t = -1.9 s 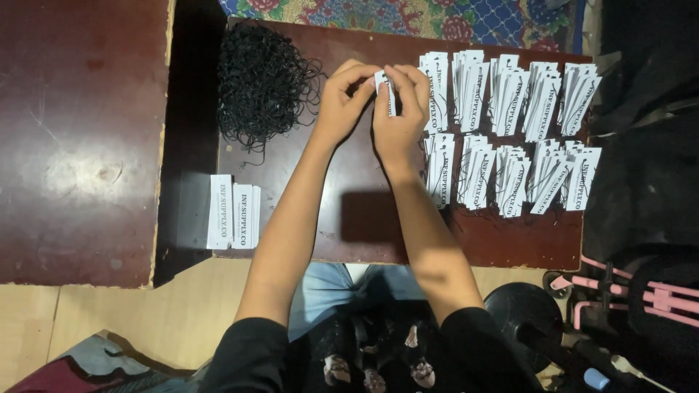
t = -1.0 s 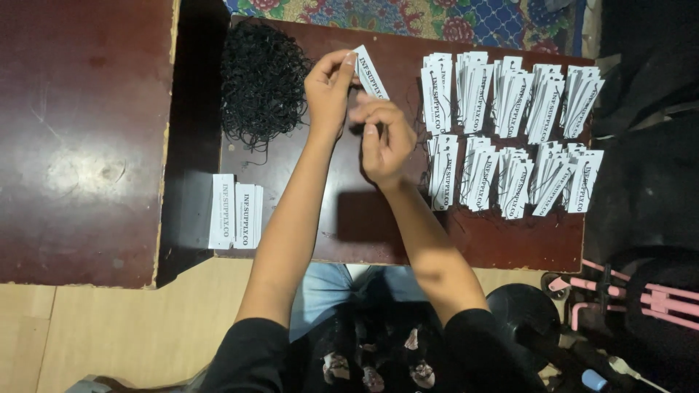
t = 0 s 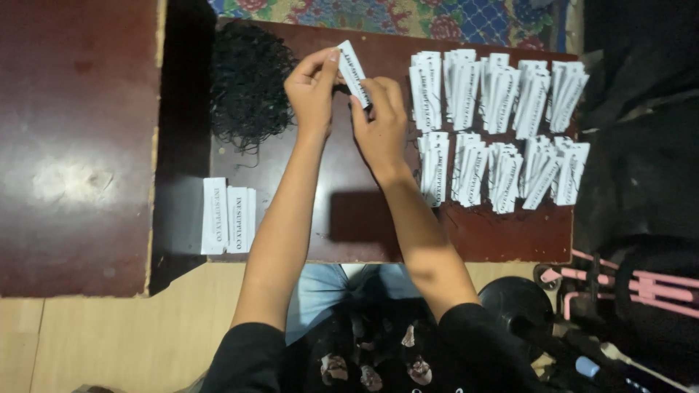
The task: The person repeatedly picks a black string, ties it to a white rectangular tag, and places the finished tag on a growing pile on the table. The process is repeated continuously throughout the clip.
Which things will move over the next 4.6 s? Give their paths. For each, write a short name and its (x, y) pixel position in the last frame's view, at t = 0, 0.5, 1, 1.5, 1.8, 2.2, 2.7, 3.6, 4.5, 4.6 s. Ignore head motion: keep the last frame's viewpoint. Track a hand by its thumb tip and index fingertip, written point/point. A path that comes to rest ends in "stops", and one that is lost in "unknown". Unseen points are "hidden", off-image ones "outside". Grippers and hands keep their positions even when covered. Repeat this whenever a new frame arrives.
white printed tag: (354, 73) (412, 57) (663, 59) (585, 102) (561, 100) stops
black string: hidden hidden hidden hidden hidden hidden hidden (303, 118) (352, 84) (351, 83)
left hand: (335, 56)/(338, 51) (327, 47)/(347, 58) (339, 50)/(353, 59) (341, 52)/(354, 62) (340, 52)/(353, 61) (336, 53)/(348, 65) (296, 46)/(313, 56) (261, 48)/(270, 42) (346, 74)/(346, 81) (346, 74)/(346, 83)
right hand: (357, 95)/(362, 82) (403, 88)/(410, 76) (623, 98)/(631, 91) (570, 125)/(578, 117) (562, 124)/(576, 113) (510, 90)/(522, 81) (327, 117)/(327, 104) (316, 117)/(312, 116) (363, 81)/(356, 85) (365, 81)/(358, 85)

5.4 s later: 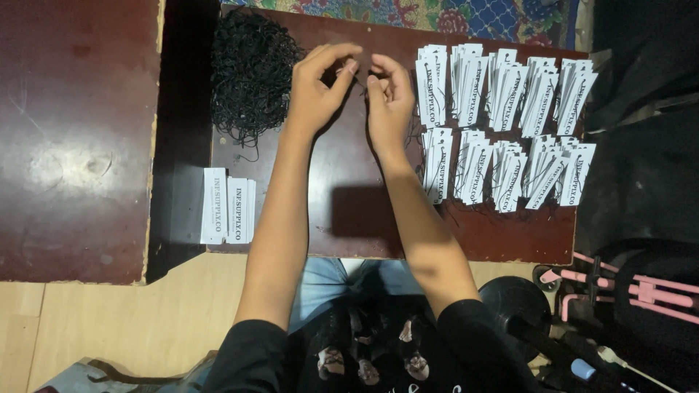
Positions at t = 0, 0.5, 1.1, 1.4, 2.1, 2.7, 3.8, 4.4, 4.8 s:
black string: (363, 83) (362, 72) (364, 74) (362, 75) (372, 63) (390, 66) (381, 73) (375, 76) (388, 92)
left hand: (353, 63)/(361, 52) (355, 68)/(363, 56) (362, 73)/(366, 36) (360, 69)/(362, 34) (327, 50)/(326, 68) (325, 48)/(329, 45) (376, 75)/(383, 52) (374, 79)/(381, 72) (374, 71)/(377, 77)
right hand: (372, 78)/(374, 58) (369, 72)/(365, 62) (369, 73)/(363, 64) (368, 75)/(364, 64) (421, 63)/(417, 56) (416, 64)/(414, 49) (390, 72)/(386, 66) (377, 79)/(374, 71) (238, 197)/(242, 173)

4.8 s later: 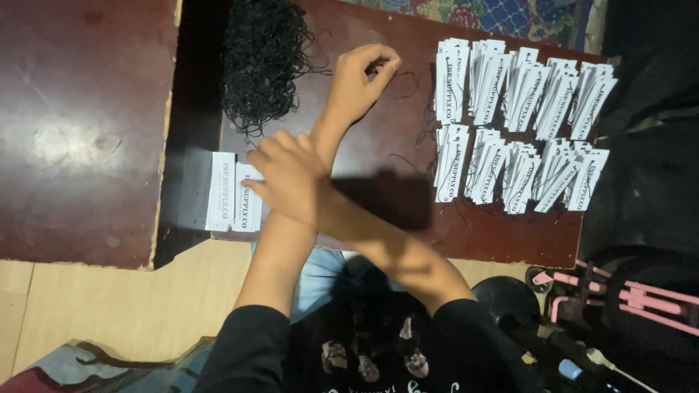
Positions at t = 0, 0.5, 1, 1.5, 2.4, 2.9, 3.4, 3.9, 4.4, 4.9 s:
white printed tag: (247, 203) (251, 196) (314, 123) (409, 83) (409, 72) (409, 68) (392, 48) (384, 49) (388, 54) (364, 37)
black string: (408, 83) (409, 84) (404, 82) (398, 58) (392, 64) (389, 58) (378, 57) (375, 53) (383, 56) (368, 53)
left hand: (396, 60)/(399, 67) (397, 63)/(401, 67) (389, 59)/(395, 58) (393, 54)/(399, 54) (393, 59)/(402, 55) (383, 45)/(386, 47) (356, 29)/(360, 29) (359, 26)/(363, 25) (379, 41)/(375, 29) (355, 26)/(344, 14)
right hand: (247, 183)/(253, 158) (268, 162)/(258, 163) (325, 96)/(309, 82) (416, 60)/(413, 48) (407, 61)/(405, 51) (406, 68)/(399, 70) (391, 97)/(387, 106) (385, 72)/(390, 57) (388, 71)/(394, 66) (382, 74)/(384, 69)

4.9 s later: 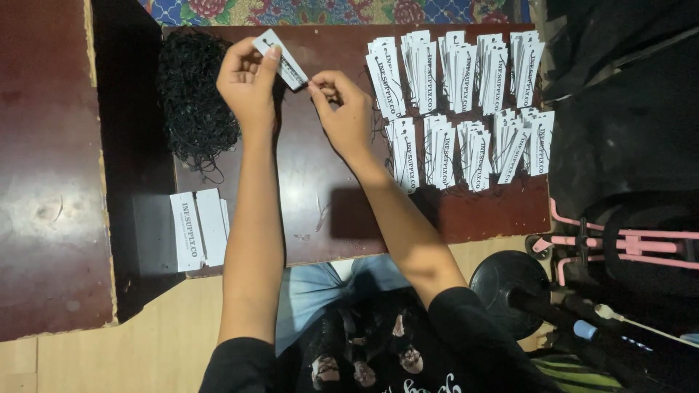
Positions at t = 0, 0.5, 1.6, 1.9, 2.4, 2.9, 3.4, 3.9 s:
white printed tag: (281, 60) (305, 76) (476, 160) stops
black string: (294, 72) (310, 80) hidden hidden hidden hidden hidden hidden
black string: hidden hidden hidden hidden hidden (273, 91) (307, 94) (323, 89)
left hand: (275, 50)/(262, 41) (306, 65)/(295, 57) (283, 48)/(300, 49) (281, 47)/(297, 46) (223, 45)/(252, 56) (229, 43)/(257, 58) (258, 46)/(279, 69) (234, 45)/(265, 64)
right hand: (313, 89)/(312, 84) (317, 83)/(322, 79) (486, 167)/(486, 159) (485, 163)/(491, 152) (310, 136)/(308, 124) (286, 89)/(284, 91) (341, 78)/(333, 72) (367, 73)/(364, 63)

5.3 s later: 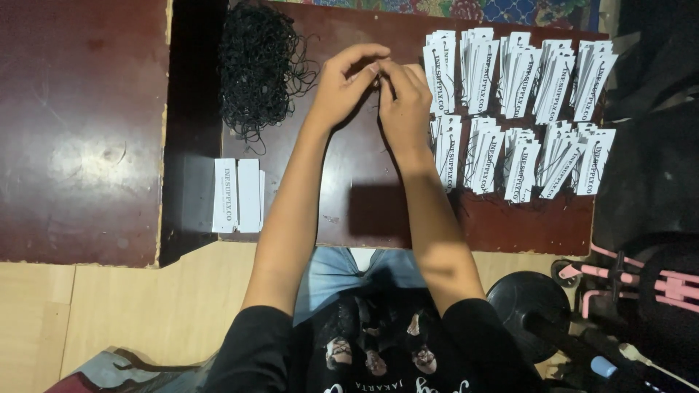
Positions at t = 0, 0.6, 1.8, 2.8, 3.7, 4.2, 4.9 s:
white printed tag: (249, 195) (249, 195) (249, 195) (258, 148) (393, 76) (384, 74) (385, 75)
black string: (379, 74) (379, 88) (366, 96) (367, 93) (375, 72) (373, 77) (373, 79)
left hand: (375, 66)/(388, 52) (380, 73)/(386, 72) (367, 56)/(369, 63) (362, 50)/(362, 61) (373, 61)/(376, 62) (374, 64)/(376, 63) (375, 66)/(382, 63)
right hand: (386, 75)/(379, 64) (393, 73)/(388, 72) (243, 177)/(250, 157) (261, 127)/(237, 108) (381, 69)/(387, 63) (383, 70)/(380, 63) (386, 70)/(381, 60)

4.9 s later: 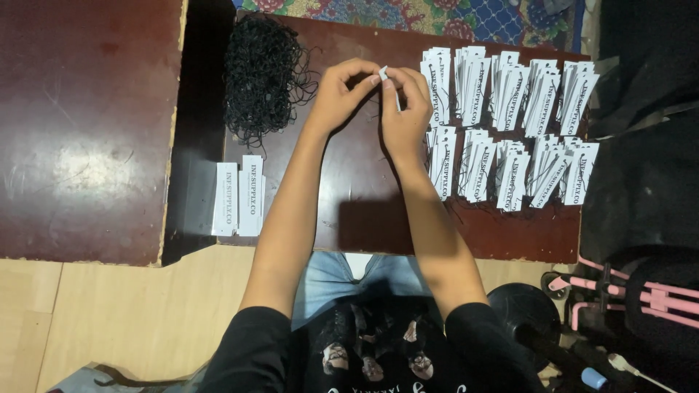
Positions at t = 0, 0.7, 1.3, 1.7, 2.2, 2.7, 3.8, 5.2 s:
white printed tag: (389, 86) (389, 87) (386, 87) (385, 90) (367, 67) (365, 70) (547, 47) (536, 99)
black string: (377, 90) (377, 92) (377, 102) (377, 89) (366, 92) (363, 76) hidden hidden
left hand: (379, 78)/(385, 75) (380, 79)/(384, 78) (381, 81)/(386, 81) (378, 75)/(382, 78) (342, 49)/(348, 48) (341, 47)/(348, 47) (347, 39)/(356, 51) (294, 35)/(309, 51)
right hand: (389, 81)/(384, 72) (388, 82)/(383, 72) (390, 83)/(386, 80) (390, 84)/(386, 86) (391, 128)/(386, 128) (366, 97)/(373, 85) (527, 88)/(530, 84) (334, 111)/(335, 105)

